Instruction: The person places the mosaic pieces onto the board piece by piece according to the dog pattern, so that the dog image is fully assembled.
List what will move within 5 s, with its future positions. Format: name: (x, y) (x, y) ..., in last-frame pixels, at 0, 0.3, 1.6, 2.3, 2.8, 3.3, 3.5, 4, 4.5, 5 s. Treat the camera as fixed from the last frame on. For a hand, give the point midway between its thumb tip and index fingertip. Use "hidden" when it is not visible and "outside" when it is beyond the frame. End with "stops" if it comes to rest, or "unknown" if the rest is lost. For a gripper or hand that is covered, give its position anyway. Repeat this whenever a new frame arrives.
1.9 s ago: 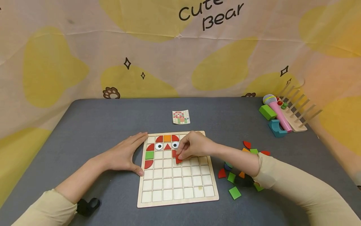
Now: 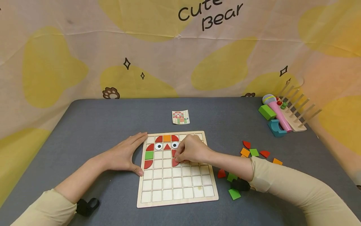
red quarter-circle tile: (247, 144) (247, 144) (247, 144) (247, 144) (247, 145) (246, 142) (245, 140) (224, 135) (188, 138) (163, 147)
right hand: (174, 161) (176, 161) (195, 146) (244, 144) (246, 145) (244, 143) (243, 142) (222, 137) (187, 140) (160, 145)

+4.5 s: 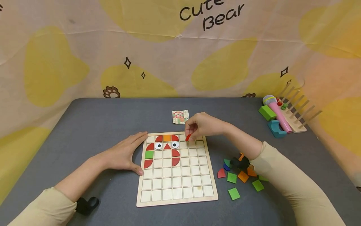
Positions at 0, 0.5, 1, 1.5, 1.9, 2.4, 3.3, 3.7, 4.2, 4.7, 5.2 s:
red quarter-circle tile: (188, 137) (163, 146) (158, 153) stops
red quarter-circle tile: (222, 173) (222, 173) (222, 173) (222, 173) (222, 173) (222, 173) (222, 173) (221, 173) (220, 171) (202, 155) (190, 152)
right hand: (187, 139) (160, 145) (156, 152) (156, 154) (155, 155) (168, 144) (218, 170) (220, 175) (220, 174) (200, 160) (186, 156)

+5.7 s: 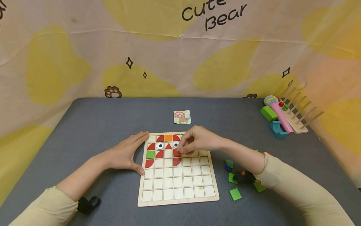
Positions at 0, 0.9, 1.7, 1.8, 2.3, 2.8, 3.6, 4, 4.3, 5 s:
red quarter-circle tile: (180, 151) (160, 155) (158, 163) stops
right hand: (178, 153) (158, 156) (153, 161) (153, 161) (155, 162) (155, 163) (181, 136) (215, 137) (232, 146) (242, 153)

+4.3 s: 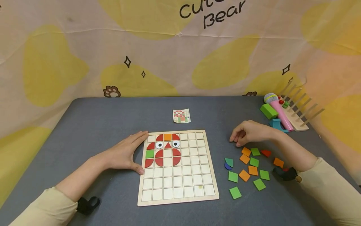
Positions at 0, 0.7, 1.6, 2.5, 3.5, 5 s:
orange square tile: (246, 151) (246, 152) (243, 150) (233, 146) (176, 156) (168, 162)
right hand: (232, 144) (242, 152) (239, 152) (229, 146) (172, 153) (167, 157)

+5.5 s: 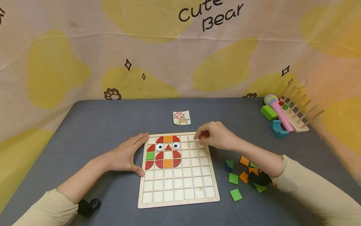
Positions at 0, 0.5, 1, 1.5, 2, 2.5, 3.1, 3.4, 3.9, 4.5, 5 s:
green square tile: (255, 153) (255, 153) (255, 153) (255, 152) (245, 147) (222, 147) (186, 157) (173, 166) (168, 172) stops
right hand: (195, 143) (229, 147) (252, 153) (254, 153) (243, 147) (219, 146) (184, 156) (171, 165) (166, 172) (165, 173) (181, 165)

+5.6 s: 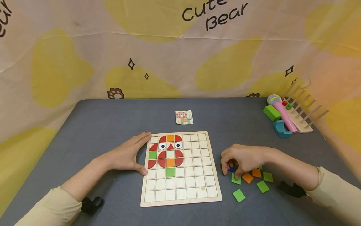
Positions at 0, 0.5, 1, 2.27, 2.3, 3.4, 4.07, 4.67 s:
green square tile: (236, 179) (236, 179) (227, 172) (173, 180) (173, 182) stops
right hand: (227, 179) (235, 182) (225, 176) (171, 183) (171, 183) (171, 183) (184, 178) (227, 189)

